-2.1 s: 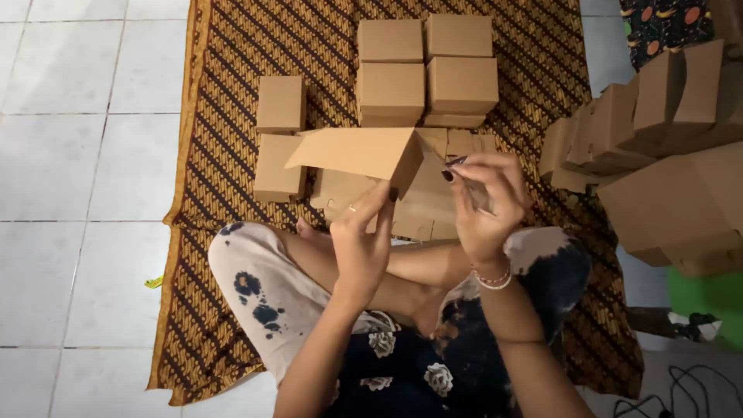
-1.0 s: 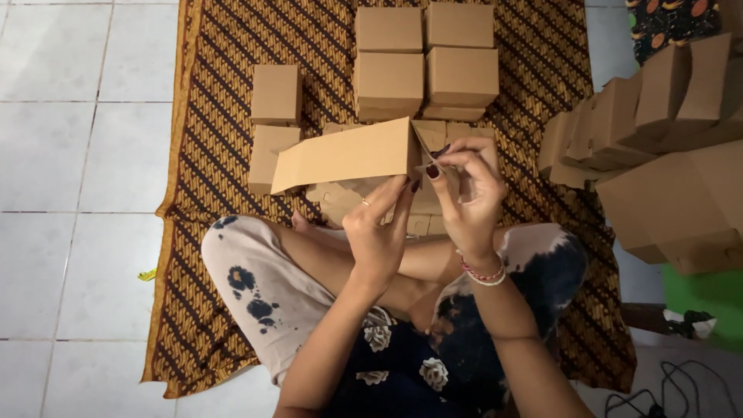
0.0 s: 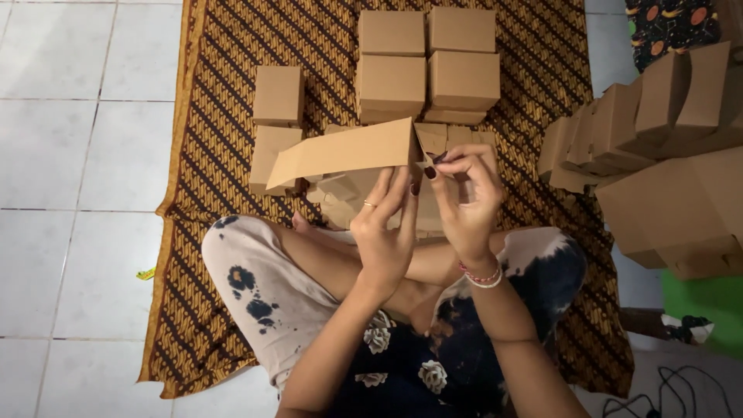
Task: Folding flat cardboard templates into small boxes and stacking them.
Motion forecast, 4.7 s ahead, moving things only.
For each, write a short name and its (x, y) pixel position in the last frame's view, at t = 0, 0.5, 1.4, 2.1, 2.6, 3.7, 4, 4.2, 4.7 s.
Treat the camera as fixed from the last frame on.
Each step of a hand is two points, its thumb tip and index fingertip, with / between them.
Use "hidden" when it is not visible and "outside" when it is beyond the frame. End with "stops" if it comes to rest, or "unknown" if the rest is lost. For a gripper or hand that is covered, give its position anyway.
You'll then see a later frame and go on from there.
brown cardboard box template: (369, 158) (369, 156) (420, 162) (397, 171) (404, 194) (368, 167) stops
left hand: (410, 192)/(405, 167) (416, 192)/(411, 163) (378, 194)/(375, 181) (426, 224)/(411, 229) (432, 210)/(424, 206) (412, 183)/(421, 180) (415, 182)/(424, 177) (411, 183)/(415, 178) (411, 189)/(410, 187)
right hand: (430, 166)/(436, 170) (416, 173)/(420, 167) (504, 137)/(516, 105) (410, 218)/(412, 213) (445, 168)/(440, 171) (430, 170)/(435, 177) (430, 168)/(434, 176) (430, 168)/(433, 174) (425, 173)/(428, 177)

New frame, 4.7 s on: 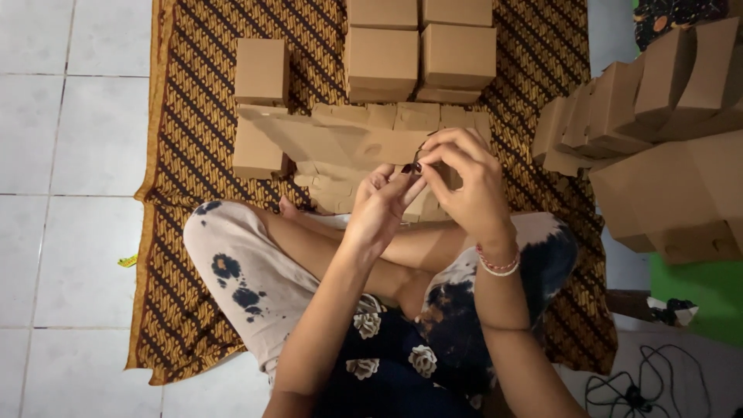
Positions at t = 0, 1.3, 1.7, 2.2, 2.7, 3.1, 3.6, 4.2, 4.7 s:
brown cardboard box template: (358, 151) (337, 148) (355, 165) (373, 160) (386, 174) (385, 179) (390, 173) (374, 165) (388, 180)
left hand: (405, 176)/(403, 174) (384, 162)/(381, 171) (403, 174)/(412, 177) (427, 193)/(430, 194) (412, 182)/(422, 175) (329, 148)/(375, 166) (352, 165)/(362, 167) (388, 164)/(374, 145) (406, 176)/(397, 166)
right hand: (421, 160)/(424, 164) (418, 178)/(412, 168) (410, 182)/(394, 153) (411, 181)/(399, 169) (431, 170)/(421, 164) (435, 165)/(423, 162) (437, 162)/(430, 164) (440, 147)/(434, 145) (422, 151)/(422, 148)

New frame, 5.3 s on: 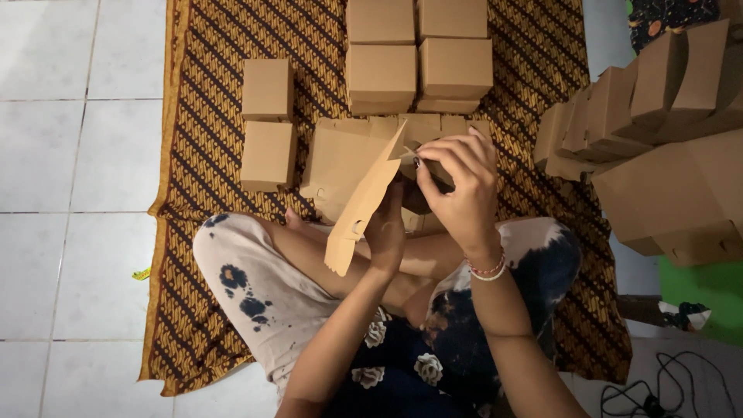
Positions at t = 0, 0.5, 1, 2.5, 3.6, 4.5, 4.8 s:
brown cardboard box template: (385, 188) (383, 188) (381, 187) (380, 186) (370, 143) (384, 143) (385, 146)
left hand: (401, 188)/(393, 181) (401, 194)/(394, 182) (394, 189)/(394, 183) (395, 187)/(402, 173) (311, 168)/(322, 165) (387, 184)/(390, 175) (379, 166)/(393, 169)
right hand: (418, 159)/(417, 156) (416, 160)/(414, 157) (412, 164)/(410, 162) (403, 164)/(406, 168) (442, 145)/(474, 77) (453, 132)/(464, 114) (451, 133)/(455, 112)

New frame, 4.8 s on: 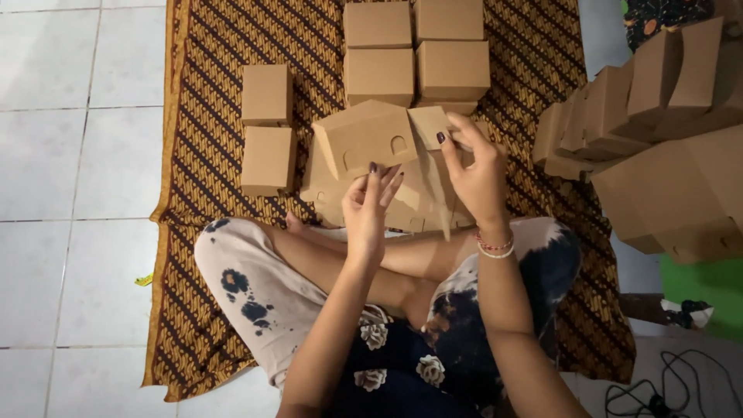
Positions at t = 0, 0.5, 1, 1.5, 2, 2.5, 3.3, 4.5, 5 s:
brown cardboard box template: (381, 149) (373, 147) (376, 157) (380, 164) (385, 164) (384, 159) (384, 164) (380, 161) (380, 159)
left hand: (375, 168)/(389, 171) (344, 161)/(363, 172) (354, 161)/(372, 167) (360, 162)/(380, 168) (386, 167)/(389, 164) (404, 183)/(381, 155) (396, 174)/(398, 176) (384, 166)/(384, 156) (391, 168)/(386, 158)
right hand: (445, 135)/(448, 114) (435, 141)/(414, 141) (411, 156)/(401, 158) (413, 156)/(407, 146) (410, 151)/(408, 152) (410, 151)/(406, 154) (413, 155)/(407, 153) (406, 150)/(404, 152) (406, 151)/(406, 154)

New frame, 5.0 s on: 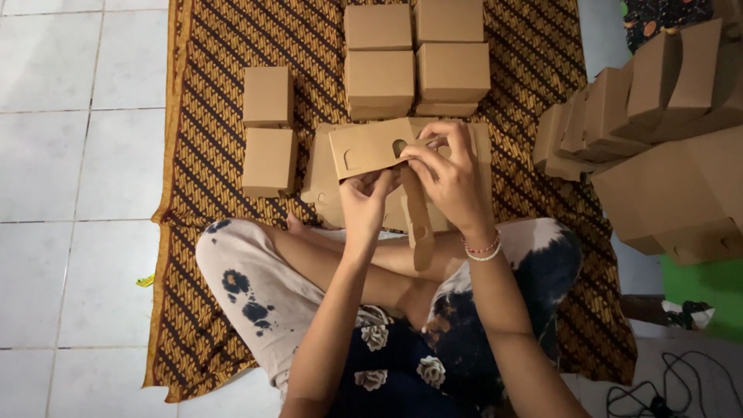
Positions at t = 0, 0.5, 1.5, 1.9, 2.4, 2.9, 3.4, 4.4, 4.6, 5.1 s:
brown cardboard box template: (381, 160) (378, 160) (381, 160) (379, 160) (369, 157) (368, 157) (359, 153) (337, 153) (335, 152) (331, 155)
left hand: (392, 169)/(387, 159) (395, 171)/(386, 157) (390, 177)/(380, 156) (391, 181)/(383, 162) (388, 172)/(380, 160) (377, 166)/(382, 169) (375, 166)/(370, 160) (356, 155)/(358, 160) (351, 155)/(348, 156) (344, 153)/(334, 152)
right hand: (407, 153)/(407, 155) (406, 152)/(404, 157) (406, 153)/(409, 153) (404, 156)/(409, 158) (412, 160)/(399, 160) (412, 163)/(393, 163) (407, 164)/(386, 162) (373, 225)/(394, 198) (380, 216)/(398, 203) (399, 201)/(410, 204)

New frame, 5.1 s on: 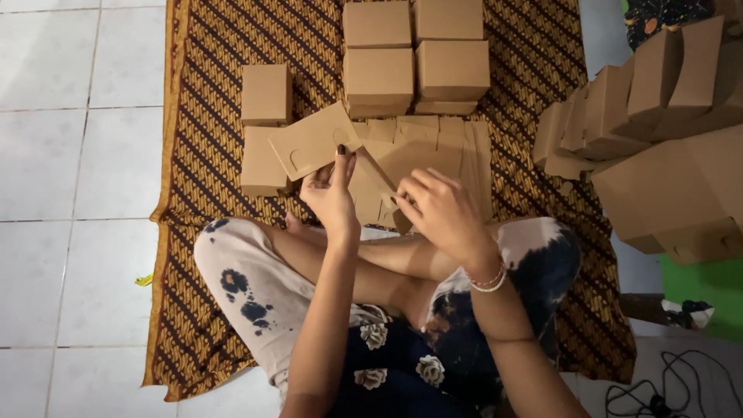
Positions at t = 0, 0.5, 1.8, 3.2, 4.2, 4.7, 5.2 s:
brown cardboard box template: (330, 151) (367, 168) (373, 202) (376, 197) (374, 192) (371, 185) (380, 164)
left hand: (343, 149)/(333, 148) (377, 169)/(368, 158) (412, 185)/(417, 189) (412, 180)/(415, 179) (407, 185)/(408, 181) (391, 170)/(392, 180) (338, 166)/(341, 161)
right hand: (398, 197)/(409, 200) (419, 174)/(422, 177) (413, 172)/(421, 175) (418, 166)/(423, 172) (419, 166)/(419, 168) (414, 173)/(411, 171) (457, 136)/(454, 112)

